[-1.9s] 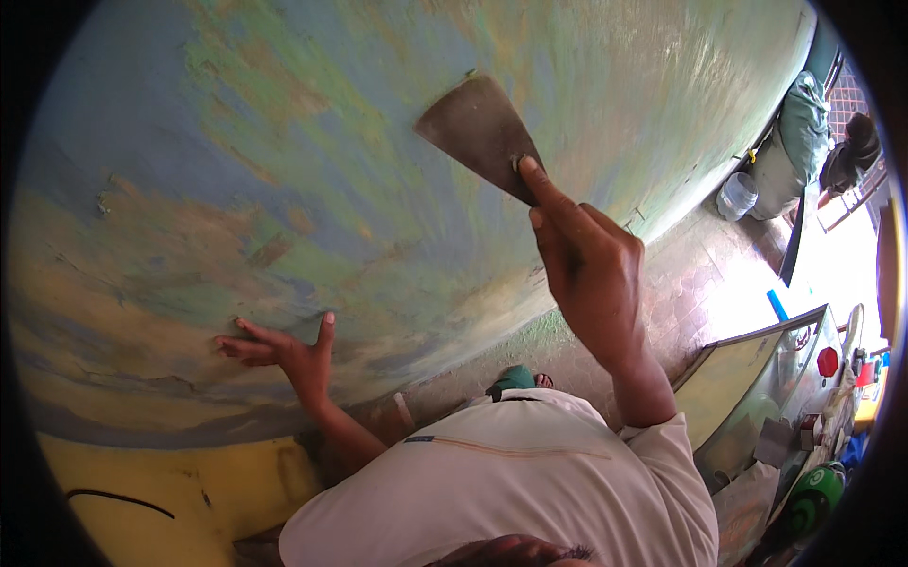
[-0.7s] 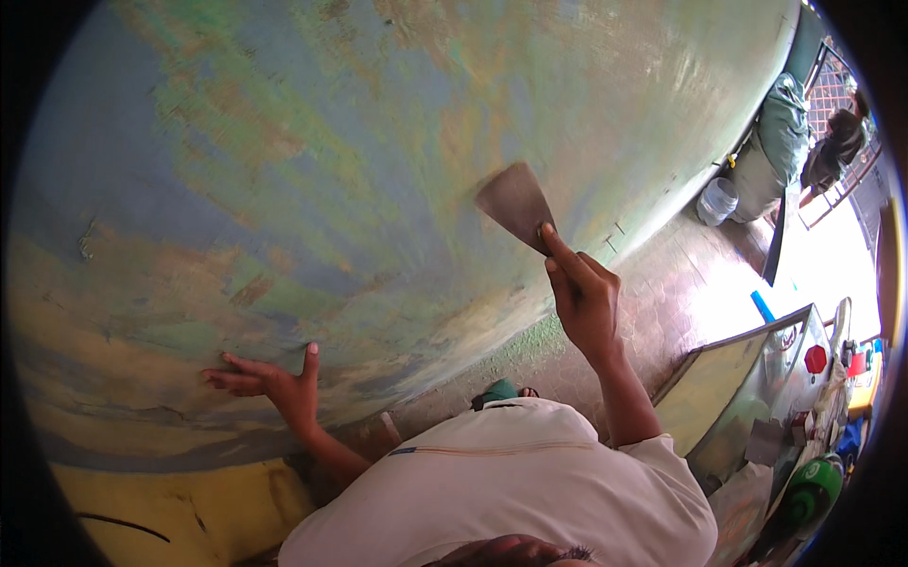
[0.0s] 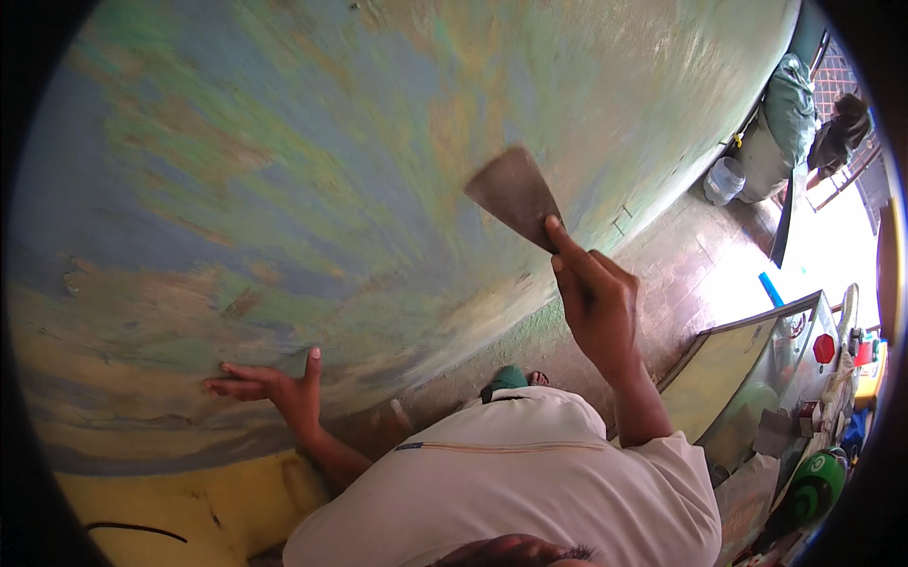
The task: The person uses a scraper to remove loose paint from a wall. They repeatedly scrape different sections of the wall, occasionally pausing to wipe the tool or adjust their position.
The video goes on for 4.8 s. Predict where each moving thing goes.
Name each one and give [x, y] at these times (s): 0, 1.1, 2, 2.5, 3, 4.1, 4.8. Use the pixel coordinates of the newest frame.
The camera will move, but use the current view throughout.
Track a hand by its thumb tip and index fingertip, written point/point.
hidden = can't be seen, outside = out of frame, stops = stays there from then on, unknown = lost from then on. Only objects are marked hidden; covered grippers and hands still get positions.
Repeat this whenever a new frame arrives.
metal paint scraper with wooden handle: [541, 227] [537, 222] [536, 187] [427, 291] [306, 364] [345, 351] [334, 325]
left hand: [316, 348]/[217, 366] [313, 341]/[216, 362] [316, 341]/[218, 357] [315, 381]/[242, 373] [269, 336]/[321, 330] [296, 309]/[345, 305] [290, 287]/[338, 279]
right hand: [557, 261]/[554, 216] [552, 250]/[547, 212] [556, 242]/[554, 199] [468, 333]/[446, 274] [345, 401]/[332, 380] [372, 378]/[376, 401] [377, 367]/[381, 392]

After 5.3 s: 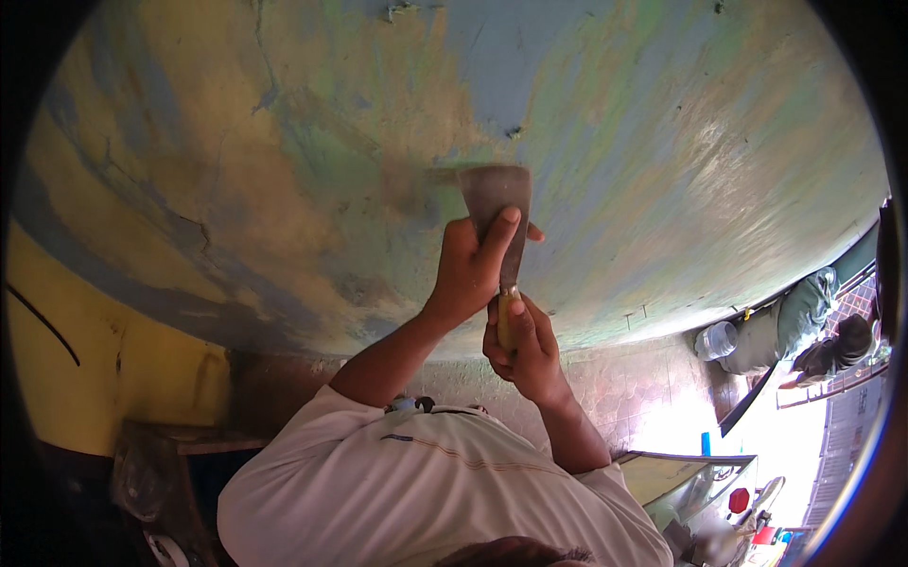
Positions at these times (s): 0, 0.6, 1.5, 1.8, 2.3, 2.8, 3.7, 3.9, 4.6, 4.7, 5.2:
metal paint scraper with wooden handle: [508, 262] [506, 249] [514, 231] [518, 231] [529, 184] [503, 252] [486, 255] [493, 240] [512, 196] [505, 210] [511, 269]
left hand: [521, 200]/[534, 228] [512, 175]/[532, 209] [510, 139]/[538, 172] [520, 148]/[540, 178] [525, 135]/[547, 168] [519, 167]/[528, 172] [494, 165]/[517, 192] [493, 168]/[513, 193] [513, 145]/[529, 173] [516, 147]/[525, 165] [479, 267]/[494, 246]
right hand: [524, 287]/[494, 317] [526, 274]/[494, 308] [540, 257]/[498, 285] [536, 259]/[497, 294] [544, 256]/[503, 287] [514, 273]/[486, 306] [503, 279]/[471, 310] [508, 277]/[474, 307] [535, 252]/[494, 282] [524, 252]/[486, 284] [495, 311]/[510, 311]

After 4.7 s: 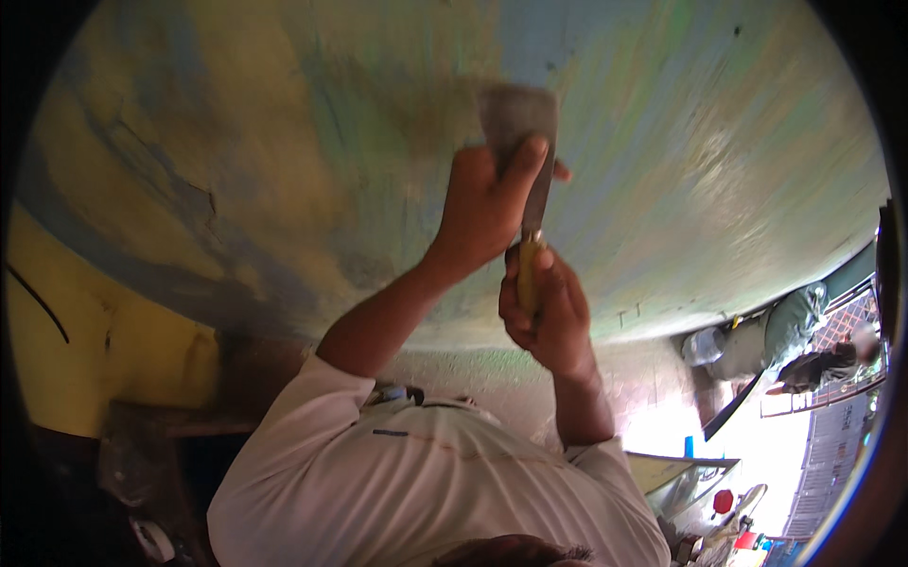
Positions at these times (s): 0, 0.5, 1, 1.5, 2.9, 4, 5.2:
metal paint scraper with wooden handle: [533, 201] [521, 261] [719, 273] [510, 365] [535, 358] [715, 364] [731, 352]
left hand: [550, 144]/[553, 161] [495, 256]/[507, 238] [424, 339]/[428, 337] [413, 331]/[420, 332] [418, 366]/[438, 384] [124, 369]/[113, 330] [166, 438]/[114, 379]
right hand: [550, 241]/[509, 271] [505, 300]/[518, 301] [668, 279]/[666, 290] [492, 368]/[495, 376] [536, 366]/[533, 371] [692, 360]/[696, 351] [701, 339]/[728, 343]

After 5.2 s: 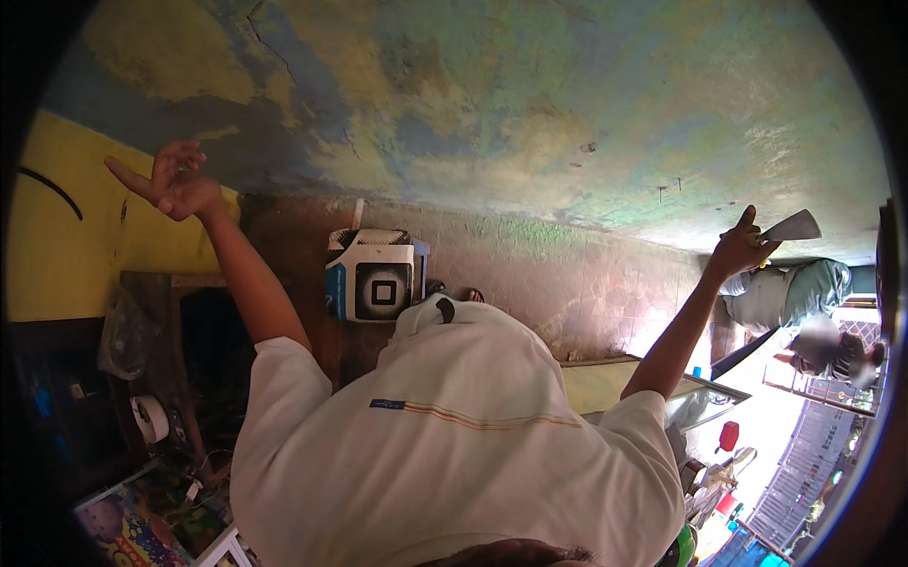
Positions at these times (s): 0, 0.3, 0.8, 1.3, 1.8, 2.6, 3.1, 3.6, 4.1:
metal paint scraper with wooden handle: [776, 234] [773, 273] [764, 223] [760, 220] [765, 255] [784, 262] [776, 235] [498, 136] [523, 17]
left hand: [150, 202]/[114, 167] [161, 236]/[97, 241] [150, 170]/[112, 149] [134, 190]/[94, 168] [166, 176]/[115, 164] [214, 104]/[145, 72] [239, 117]/[263, 40] [509, 114]/[505, 114] outside
right hand: [748, 205]/[772, 228] [754, 224]/[750, 239] [728, 202]/[772, 231] [717, 186]/[748, 202] [739, 203]/[789, 245] [759, 209]/[795, 233] [741, 192]/[746, 187] [483, 176]/[487, 180] [534, 56]/[502, 67]

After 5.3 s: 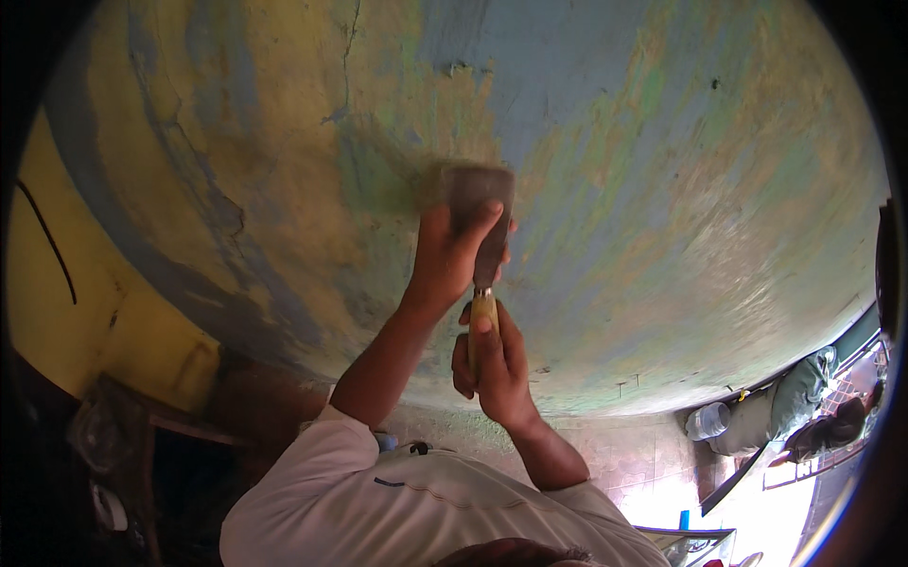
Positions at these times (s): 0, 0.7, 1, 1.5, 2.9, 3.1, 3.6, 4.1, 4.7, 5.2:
metal paint scraper with wooden handle: [485, 266] [480, 258] [481, 248] [482, 240] [454, 208] [451, 181] [455, 203] [458, 161] [452, 147] [437, 170]
left hand: [500, 200]/[500, 198] [495, 197]/[496, 199] [491, 183]/[499, 198] [491, 163]/[499, 181] [473, 115]/[479, 115] [463, 117]/[473, 117] [479, 111]/[485, 117] [470, 86]/[482, 92] [463, 88]/[471, 91] [455, 78]/[470, 96]
right hand: [489, 315]/[464, 324] [482, 315]/[456, 325] [482, 307]/[456, 319] [487, 296]/[459, 308] [453, 253]/[427, 272] [454, 254]/[426, 272] [451, 250]/[422, 269] [471, 227]/[436, 242] [458, 225]/[428, 243] [434, 223]/[408, 247]

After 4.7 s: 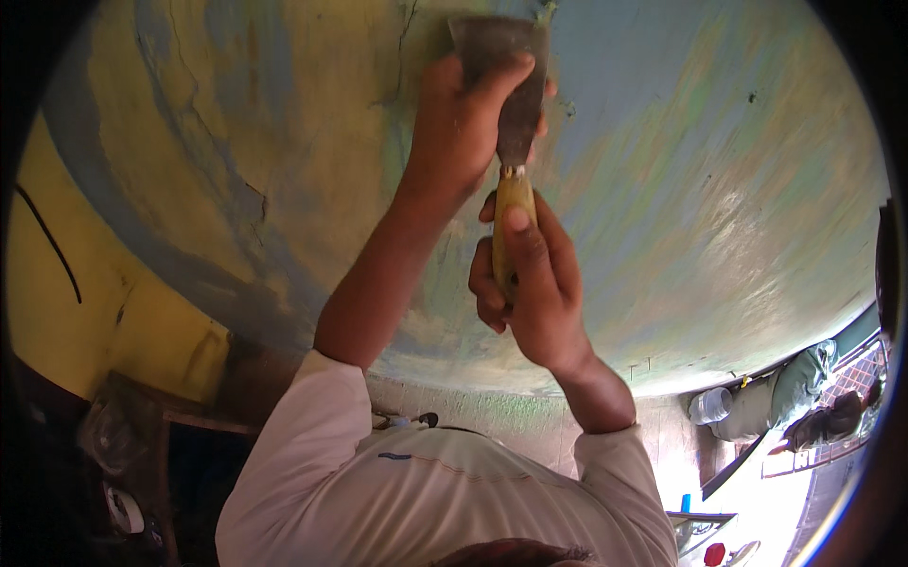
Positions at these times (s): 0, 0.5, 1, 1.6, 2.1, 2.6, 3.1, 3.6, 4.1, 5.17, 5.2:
metal paint scraper with wooden handle: [514, 142] [501, 166] [498, 165] [498, 172] [489, 124] [476, 163] [482, 165] [577, 250] [572, 373] [577, 415] [581, 412]
left hand: [524, 82]/[527, 84] [519, 72]/[529, 90] [515, 82]/[519, 86] [521, 75]/[524, 80] [510, 57]/[515, 58] [492, 72]/[501, 97] [503, 71]/[506, 72] [459, 269]/[471, 225] [444, 378]/[455, 379] [543, 465]/[549, 457] [540, 466]/[546, 458]
right hand: [525, 223]/[485, 238] [504, 222]/[468, 242] [508, 227]/[466, 241] [500, 216]/[465, 240] [502, 212]/[468, 226] [469, 219]/[438, 231] [479, 218]/[445, 236] [538, 293]/[546, 282] [535, 376]/[538, 374] [574, 437]/[579, 439] [578, 435]/[582, 438]

